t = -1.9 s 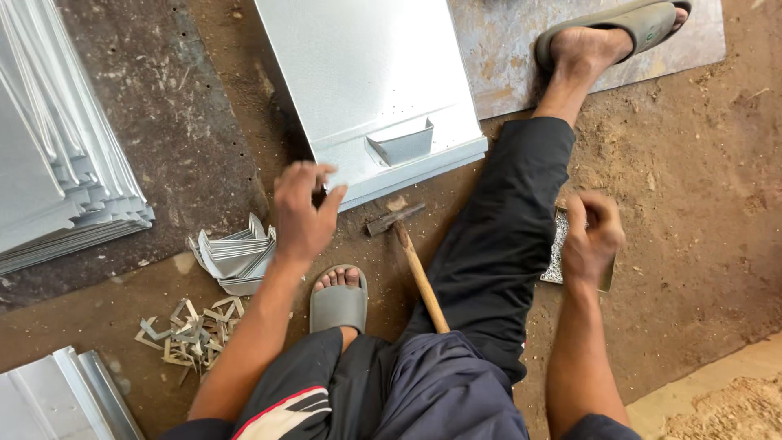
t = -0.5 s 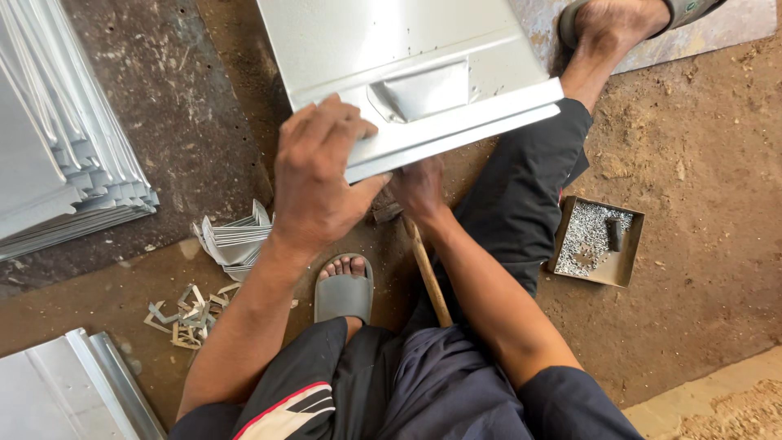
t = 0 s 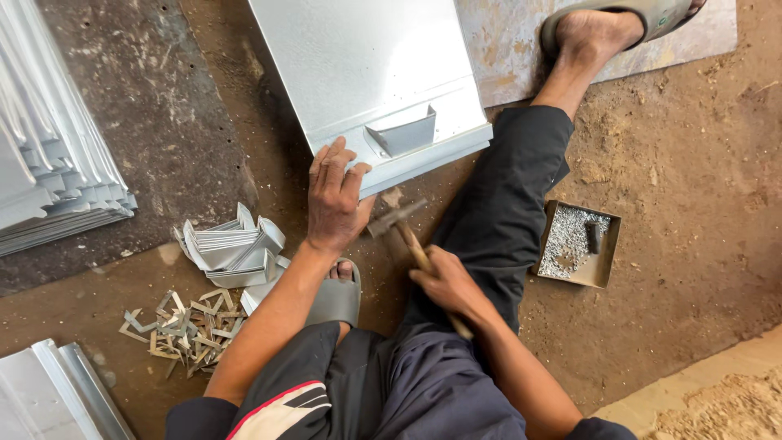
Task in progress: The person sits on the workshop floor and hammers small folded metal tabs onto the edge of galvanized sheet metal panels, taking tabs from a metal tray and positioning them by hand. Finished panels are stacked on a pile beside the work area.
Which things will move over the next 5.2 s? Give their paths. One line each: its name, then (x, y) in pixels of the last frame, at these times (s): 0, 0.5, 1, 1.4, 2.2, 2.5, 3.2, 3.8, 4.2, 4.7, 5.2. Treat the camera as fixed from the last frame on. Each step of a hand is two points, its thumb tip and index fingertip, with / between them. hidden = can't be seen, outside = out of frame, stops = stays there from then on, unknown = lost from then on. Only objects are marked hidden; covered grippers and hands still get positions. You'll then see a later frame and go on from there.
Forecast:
galvanized panel with attached tab: (367, 79) (377, 86) (378, 84) (379, 92) (375, 85) (377, 80) (378, 83) (375, 68) (376, 83) (368, 58) outside
wooden-handled hammer: (417, 251) (421, 190) (412, 186) (412, 199) (397, 177) (396, 171) (412, 183) (397, 174) (434, 207) (407, 240) (391, 234)
left hand: (374, 187)/(366, 166) (372, 194)/(370, 171) (371, 194)/(370, 174) (373, 192)/(370, 170) (365, 193)/(366, 172) (366, 191)/(366, 170) (367, 196)/(366, 173) (365, 191)/(365, 171) (366, 193)/(363, 165) (421, 166)/(447, 130) outside
right hand: (410, 273)/(425, 267) (431, 218)/(435, 240) (426, 212)/(429, 228) (423, 221)/(426, 242) (417, 215)/(425, 229) (414, 208)/(425, 224) (425, 213)/(421, 228) (413, 214)/(419, 232) (453, 231)/(449, 266) (397, 252)/(410, 267) (398, 248)/(402, 259)

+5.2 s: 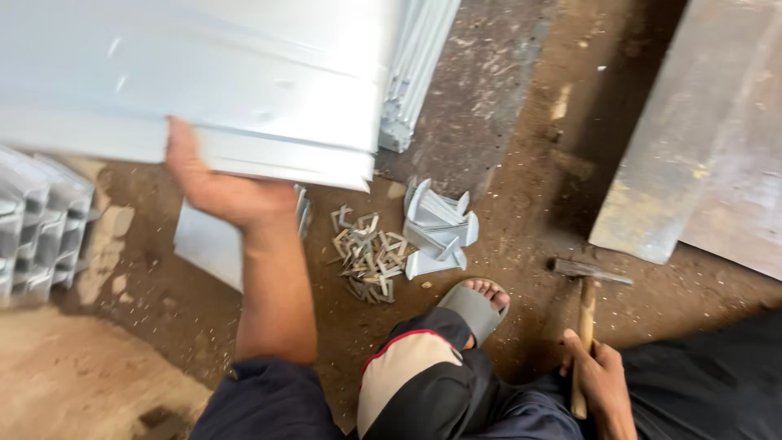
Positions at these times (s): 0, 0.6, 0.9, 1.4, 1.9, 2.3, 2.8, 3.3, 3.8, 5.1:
galvanized panel with attached tab: hidden (223, 223) (379, 215) stops
galvanized sheet metal panel: (485, 86) (485, 86) (485, 86) (424, 12) (700, 122) (705, 176) (734, 171) stops
folded metal tab: (434, 262) (434, 262) (434, 262) (434, 262) (434, 262) (434, 262) (434, 262) (444, 270) (458, 283) (645, 272)
left hand: (183, 131)/(200, 81) (239, 248)/(264, 236) (312, 163)/(318, 167) (311, 72)/(306, 83) (590, 194)/(646, 187) (610, 243)/(666, 258) (444, 215)/(444, 206) (442, 277)/(444, 264) (452, 294)/(455, 268) (619, 291)/(648, 272)
right hand: (569, 334)/(561, 346) (574, 338)/(567, 344) (596, 336)/(624, 326) (621, 322)/(617, 316) (752, 332)/(694, 279) (688, 281)/(660, 275) (507, 295)/(505, 297) (473, 260)/(477, 260) (478, 267)/(487, 277) (643, 287)/(644, 273)

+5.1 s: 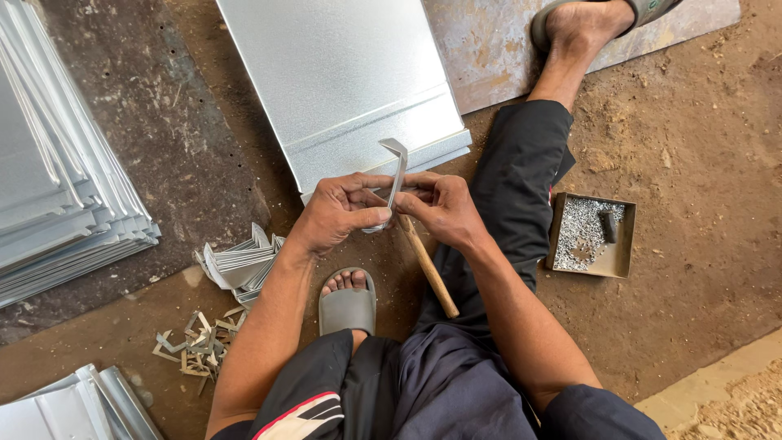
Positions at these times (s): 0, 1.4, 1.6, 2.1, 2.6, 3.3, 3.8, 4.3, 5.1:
folded metal tab: (392, 183) (420, 222) (402, 200) (372, 136) (380, 141) (378, 142) (389, 134) (377, 144) (376, 149)
folded metal tab: hidden (248, 246) (228, 249) stops
left hand: (384, 216)/(392, 183) (236, 247)/(228, 227) (335, 244)/(318, 209) (366, 148)/(364, 126) (376, 143)/(378, 136) (414, 201)/(416, 181) (409, 188)/(390, 117) (371, 182)/(374, 132) (362, 192)/(372, 137)
right hand: (398, 197)/(396, 183) (423, 221)/(405, 200) (404, 204)/(394, 180) (507, 195)/(501, 189) (562, 247)/(567, 242) (586, 241)/(581, 251) (507, 206)/(504, 199) (401, 192)/(400, 187) (412, 268)/(427, 274)

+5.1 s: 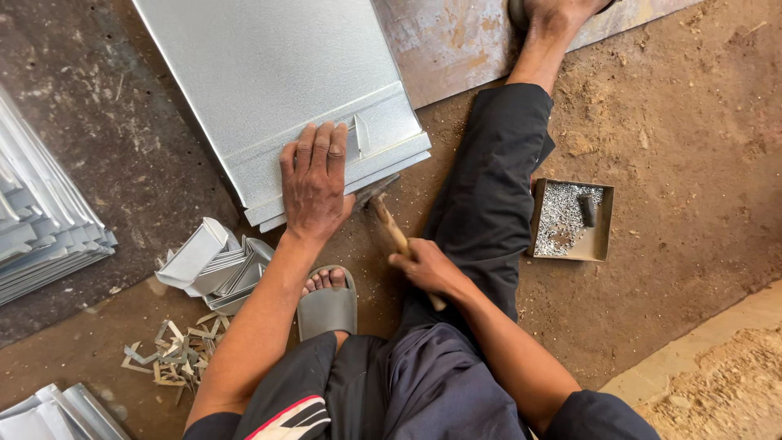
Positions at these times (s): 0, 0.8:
wooden-handled hammer: (397, 236) (412, 193)
left hand: (335, 185)/(341, 127) (377, 182)/(340, 130)
right hand: (392, 260)/(407, 266) (428, 222)/(429, 244)

